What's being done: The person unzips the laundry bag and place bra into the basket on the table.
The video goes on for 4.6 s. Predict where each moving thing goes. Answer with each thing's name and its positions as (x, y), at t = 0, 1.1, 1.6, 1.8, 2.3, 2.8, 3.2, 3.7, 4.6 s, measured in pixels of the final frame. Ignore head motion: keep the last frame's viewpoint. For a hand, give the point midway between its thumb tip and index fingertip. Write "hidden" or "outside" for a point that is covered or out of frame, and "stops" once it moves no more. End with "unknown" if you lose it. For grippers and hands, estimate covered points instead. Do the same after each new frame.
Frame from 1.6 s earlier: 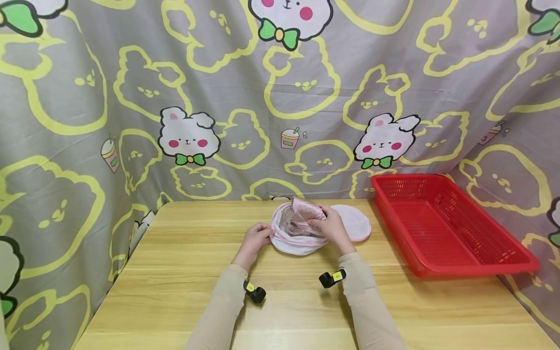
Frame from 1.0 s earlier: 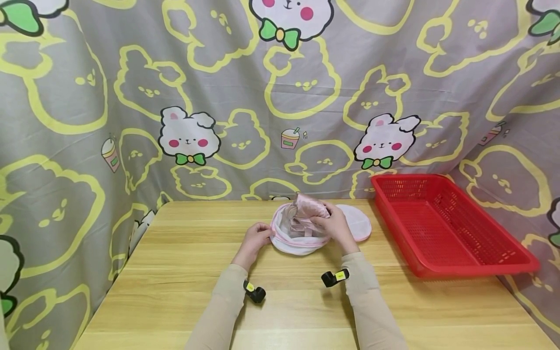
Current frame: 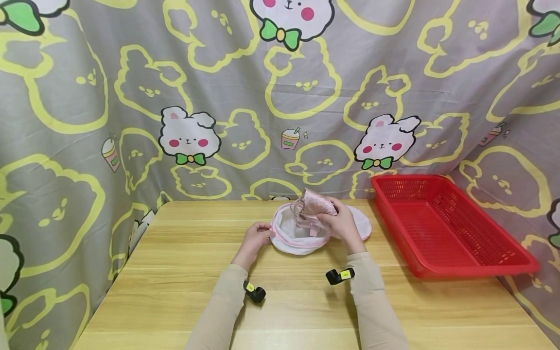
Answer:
pink satin bra: (314, 208) (323, 203) (328, 202) (331, 202) (337, 201) (344, 200) (350, 199) (360, 199) (379, 196)
right hand: (321, 208) (327, 203) (334, 202) (336, 202) (343, 202) (351, 201) (358, 200) (368, 200) (388, 196)

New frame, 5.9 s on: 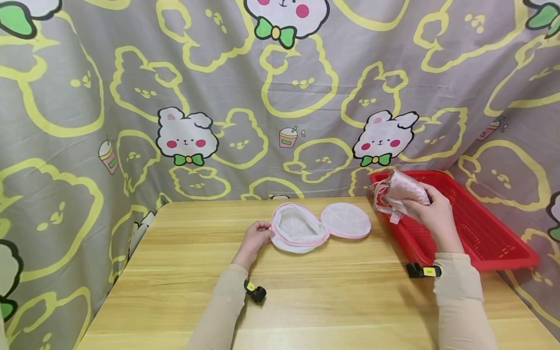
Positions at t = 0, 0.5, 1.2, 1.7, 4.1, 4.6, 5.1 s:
pink satin bra: (404, 191) (415, 188) (427, 182) (433, 180) (428, 194) (421, 201) (418, 207)
right hand: (414, 191) (423, 188) (435, 183) (441, 180) (436, 196) (429, 202) (427, 205)

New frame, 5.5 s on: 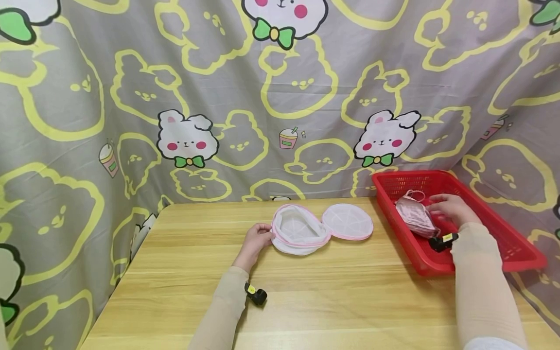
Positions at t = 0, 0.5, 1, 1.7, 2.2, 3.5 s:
right hand: (432, 204) (436, 199) (438, 194) (444, 185) (439, 182) unknown

